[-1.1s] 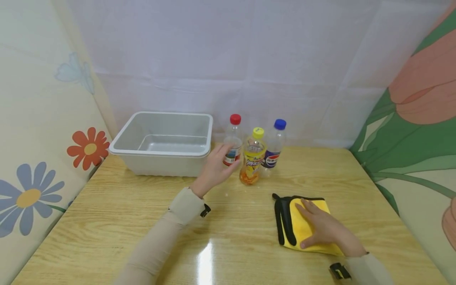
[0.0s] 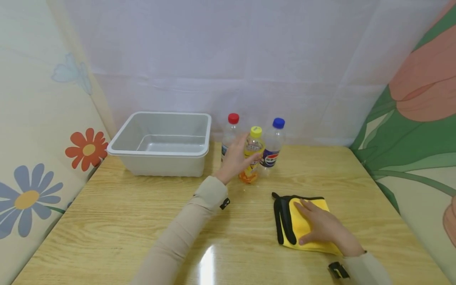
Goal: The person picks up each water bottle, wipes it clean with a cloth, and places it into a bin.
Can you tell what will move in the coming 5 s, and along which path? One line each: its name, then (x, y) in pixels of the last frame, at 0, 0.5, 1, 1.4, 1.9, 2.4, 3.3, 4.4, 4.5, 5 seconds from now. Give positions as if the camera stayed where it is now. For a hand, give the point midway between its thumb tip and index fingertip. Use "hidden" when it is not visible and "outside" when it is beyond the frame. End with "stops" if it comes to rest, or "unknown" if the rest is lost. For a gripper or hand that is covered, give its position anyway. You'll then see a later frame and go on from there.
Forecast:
yellow-capped iced tea bottle: (251, 156) (247, 161) (239, 168) (234, 179) (232, 187) stops
yellow cloth with black trim: (304, 223) (304, 223) (304, 225) (304, 227) (305, 228) (306, 226) (293, 202) (268, 185) (266, 184) (259, 187)
left hand: (260, 143) (255, 149) (246, 157) (242, 169) (239, 177) (236, 179) (234, 173) stops
right hand: (301, 226) (301, 226) (301, 228) (302, 230) (304, 228) (304, 221) (300, 195) (276, 178) (273, 177) (263, 179)

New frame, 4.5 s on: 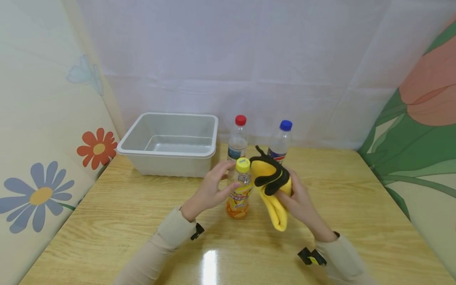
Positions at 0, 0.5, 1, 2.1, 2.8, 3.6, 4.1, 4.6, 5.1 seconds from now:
yellow cloth with black trim: (272, 186) (266, 189) (262, 191) (260, 202) (259, 209) (260, 214) (262, 216) (264, 214) (267, 205)
right hand: (280, 179) (270, 180) (265, 182) (261, 192) (258, 195) (257, 199) (260, 202) (262, 200) (270, 195)

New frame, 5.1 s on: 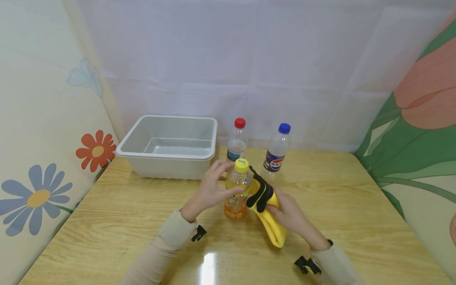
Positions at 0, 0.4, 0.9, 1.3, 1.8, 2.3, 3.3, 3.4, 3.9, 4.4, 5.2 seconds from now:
yellow cloth with black trim: (266, 207) (269, 199) (267, 195) (265, 194) (263, 196) (263, 197) (260, 205) (260, 206) (259, 211) (259, 215) (260, 216)
right hand: (269, 197) (275, 192) (274, 186) (270, 184) (267, 184) (265, 184) (262, 192) (261, 194) (261, 196) (258, 200) (258, 200)

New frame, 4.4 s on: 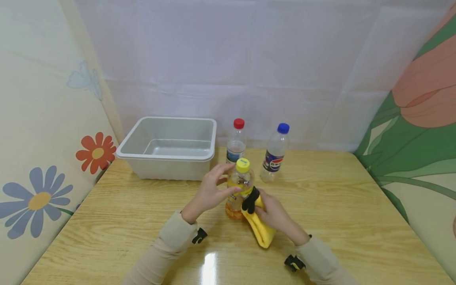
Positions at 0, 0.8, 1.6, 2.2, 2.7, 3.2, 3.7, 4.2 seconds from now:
yellow cloth with black trim: (259, 215) (260, 216) (263, 219) (264, 220) (267, 214) (270, 201) (268, 194) (264, 193)
right hand: (257, 200) (258, 201) (260, 204) (263, 205) (267, 201) (275, 192) (275, 186) (270, 182)

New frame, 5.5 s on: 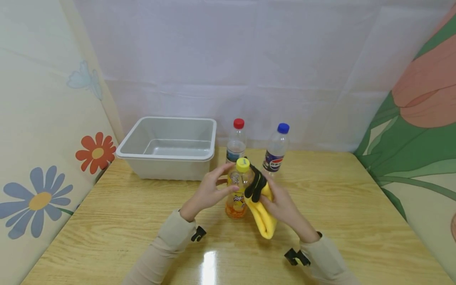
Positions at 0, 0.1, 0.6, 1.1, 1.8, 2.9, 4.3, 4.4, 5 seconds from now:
yellow cloth with black trim: (261, 200) (261, 201) (259, 204) (259, 208) (258, 212) (259, 217) (262, 222) (262, 222) (266, 219)
right hand: (265, 185) (263, 186) (262, 188) (261, 191) (259, 195) (257, 199) (260, 205) (260, 206) (265, 204)

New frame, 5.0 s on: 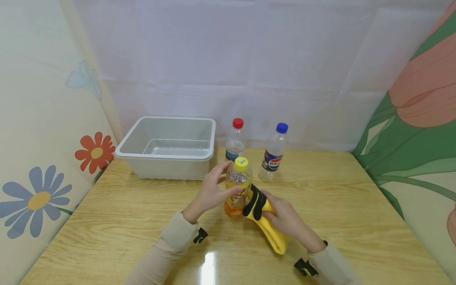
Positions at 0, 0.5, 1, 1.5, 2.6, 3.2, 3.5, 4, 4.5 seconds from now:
yellow cloth with black trim: (265, 218) (268, 209) (269, 200) (266, 192) (260, 195) (258, 199) (258, 201) (256, 205) (255, 208)
right hand: (264, 203) (270, 195) (274, 190) (274, 185) (264, 182) (262, 185) (261, 186) (260, 188) (259, 191)

